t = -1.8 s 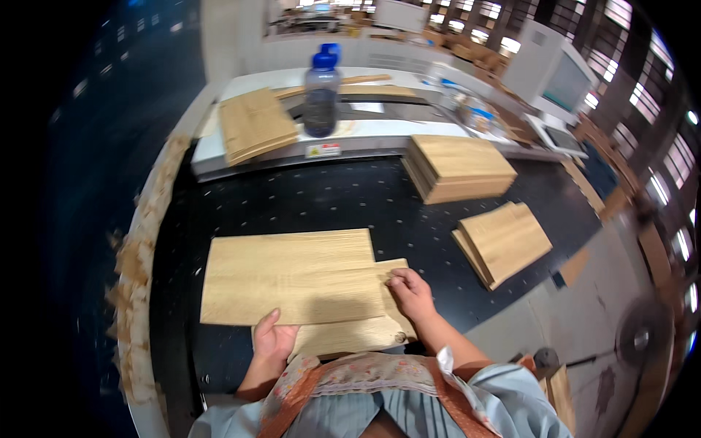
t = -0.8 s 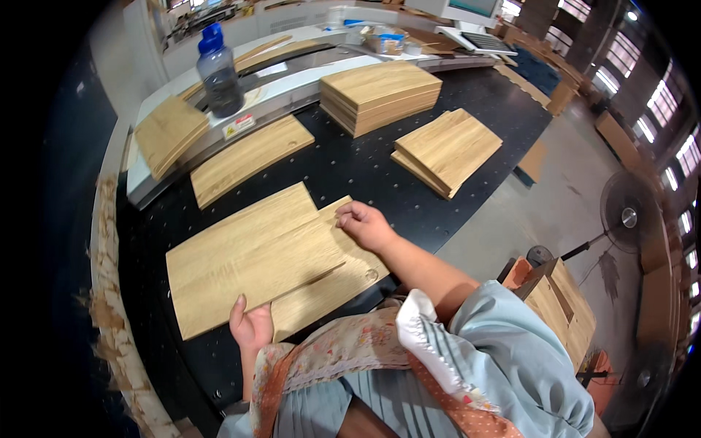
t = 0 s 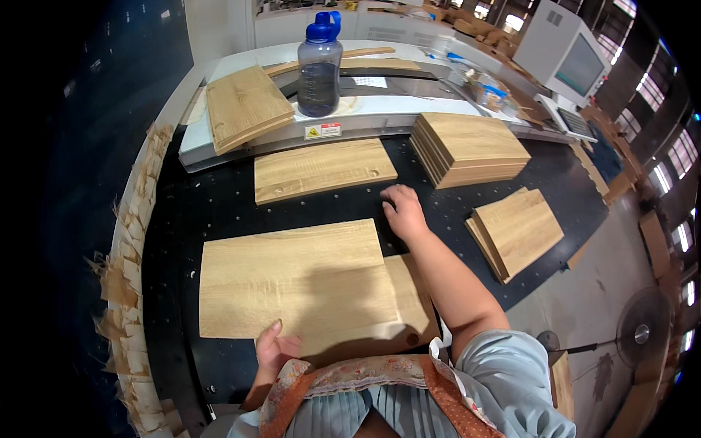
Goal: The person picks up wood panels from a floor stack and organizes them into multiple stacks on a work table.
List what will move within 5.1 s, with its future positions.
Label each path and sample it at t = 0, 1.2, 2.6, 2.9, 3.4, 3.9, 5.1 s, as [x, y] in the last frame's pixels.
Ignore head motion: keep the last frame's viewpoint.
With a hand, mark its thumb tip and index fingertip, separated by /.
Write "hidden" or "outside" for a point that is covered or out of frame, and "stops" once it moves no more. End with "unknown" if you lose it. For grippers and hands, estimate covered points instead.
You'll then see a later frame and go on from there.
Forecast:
light oak wood panel: [294, 279] [276, 264] [237, 195] [220, 188] [220, 186] hidden [218, 201]
oak wood panel with hinge holes: [323, 169] [363, 319] [344, 318] stops
left hand: [275, 324]/[295, 313] [237, 302]/[242, 272] [289, 219]/[269, 195] [259, 205]/[232, 188] [268, 207]/[246, 185] unknown
right hand: [386, 205]/[384, 193] [424, 344]/[425, 337] [469, 317]/[472, 309] [470, 319]/[473, 311] [470, 319]/[472, 311] [470, 315]/[472, 310] [471, 312]/[471, 305]

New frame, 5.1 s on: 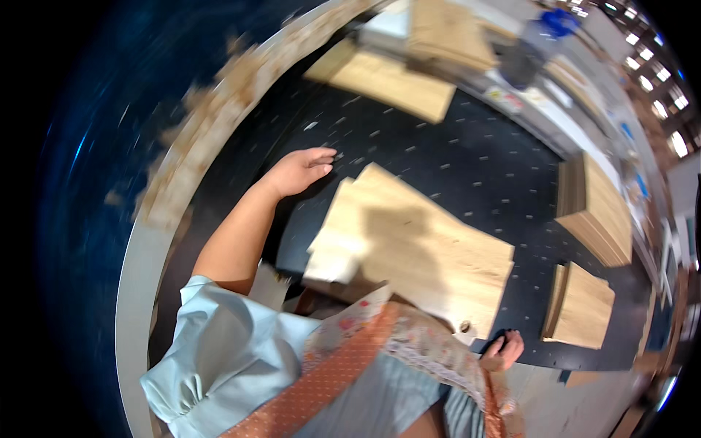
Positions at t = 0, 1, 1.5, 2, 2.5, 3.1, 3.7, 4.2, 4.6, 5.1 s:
left hand: [327, 170]/[334, 154] [272, 239]/[280, 225] [268, 246]/[277, 231] [267, 247]/[276, 233] [264, 249]/[275, 233] [253, 240]/[263, 225] [271, 246]/[268, 223] [261, 242]/[266, 226] [270, 247]/[279, 230] [276, 250]/[285, 233]
right hand: [504, 339]/[509, 333] [526, 326]/[533, 312] [518, 333]/[525, 319] [514, 337]/[522, 323] [512, 337]/[520, 323] [508, 333]/[518, 320] [506, 333]/[517, 320] [510, 331]/[520, 319] [519, 335]/[526, 322] [529, 332]/[536, 317]

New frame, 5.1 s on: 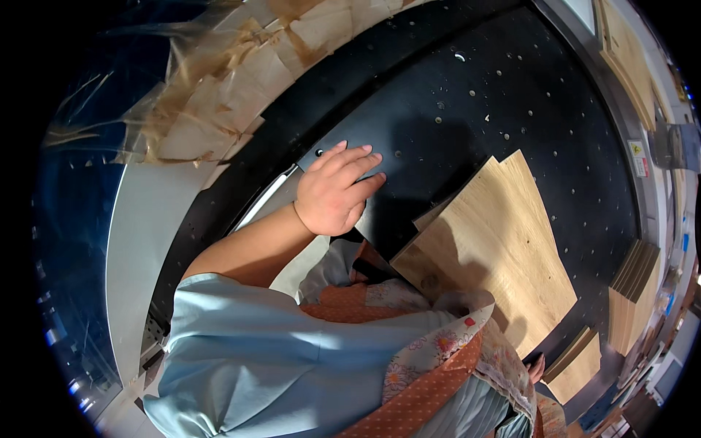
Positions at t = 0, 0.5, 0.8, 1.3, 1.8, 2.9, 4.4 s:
left hand: [358, 194]/[379, 179] [356, 197]/[379, 181] [354, 196]/[380, 180] [356, 193]/[378, 183] [354, 194]/[377, 181] [356, 189]/[365, 164] [344, 180]/[361, 158]
right hand: [531, 364]/[543, 354] [531, 365]/[543, 356] [529, 368]/[541, 359] [527, 369]/[539, 360] [526, 368]/[538, 360] [517, 355]/[532, 345] unknown

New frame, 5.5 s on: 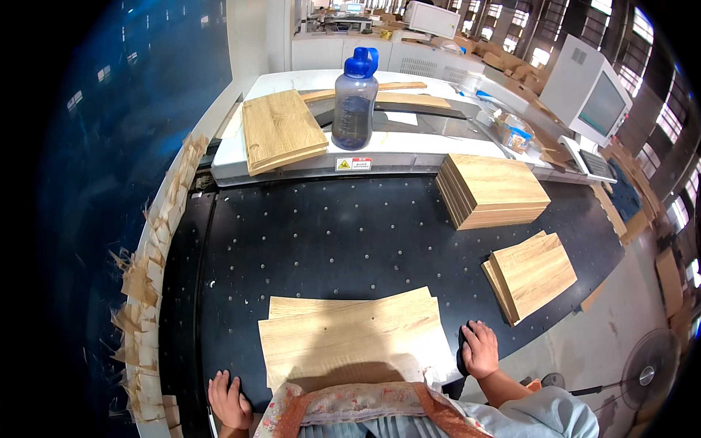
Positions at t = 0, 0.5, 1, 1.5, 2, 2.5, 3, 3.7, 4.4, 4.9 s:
left hand: [241, 398]/[234, 383] [240, 395]/[234, 380] [236, 389]/[232, 375] [235, 384]/[231, 371] [227, 383]/[225, 369] [218, 380]/[216, 364] [220, 382]/[218, 368] [224, 377]/[218, 364] [229, 378]/[223, 365] [229, 378]/[224, 365]
right hand: [466, 346]/[464, 329] [469, 339]/[466, 323] [471, 330]/[468, 315] [470, 327]/[467, 312] [462, 329]/[461, 315] [458, 332]/[460, 318] stops

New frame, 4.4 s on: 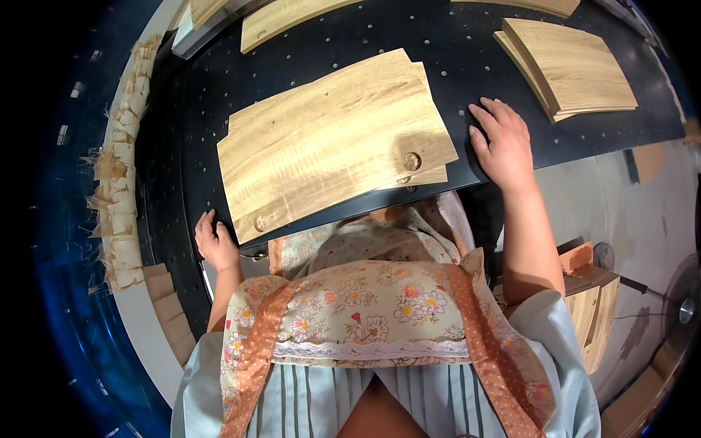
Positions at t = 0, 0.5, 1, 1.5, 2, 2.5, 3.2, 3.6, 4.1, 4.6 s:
light oak wood panel: [290, 15] [290, 15] [290, 15] outside [291, 6] [303, 150] [319, 151] [326, 148] [270, 201] [270, 201]
plain oak wood panel: [572, 66] [572, 66] [572, 66] [572, 66] [572, 66] [572, 66] [580, 67] [580, 69] [573, 83] [418, 26]
left hand: [218, 224]/[212, 212] [219, 225]/[212, 212] [232, 172]/[214, 149] [270, 56]/[262, 45] [254, 80]/[250, 79] [226, 204]/[205, 179] [256, 225]/[234, 188] [257, 228]/[234, 190] [236, 212]/[208, 173] [302, 147]/[314, 98]
right hand: [475, 130]/[475, 107] [475, 129]/[476, 108] [479, 136]/[477, 110] [471, 124]/[468, 99] [471, 114]/[469, 92] [473, 106]/[475, 88] [576, 119]/[591, 107] [567, 115]/[592, 116] [577, 144]/[572, 130] [445, 147]/[442, 95]

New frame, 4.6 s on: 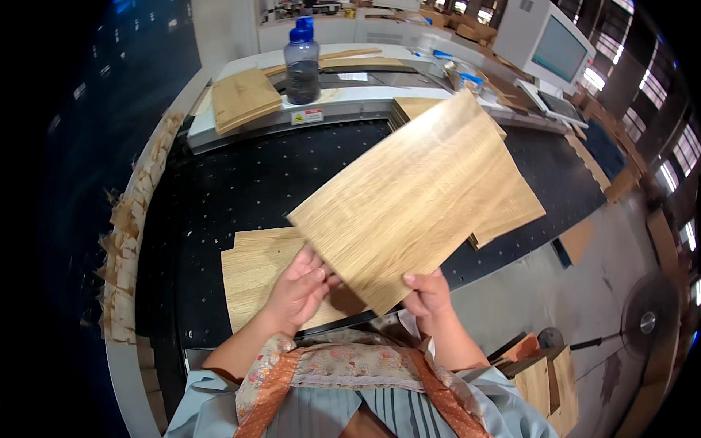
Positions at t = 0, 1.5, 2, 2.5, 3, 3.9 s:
plain oak wood panel: [400, 203] [300, 197] [313, 202] [320, 176] [315, 120] [244, 169]
left hand: [324, 271]/[325, 239] [197, 266]/[204, 235] [154, 233]/[205, 198] [136, 235]/[185, 190] [307, 244]/[273, 166] [244, 211]/[257, 193]
right hand: [408, 276]/[405, 243] [326, 258]/[318, 239] [369, 244]/[356, 209] [372, 226]/[358, 199] [295, 207]/[287, 168] [452, 271]/[453, 251]

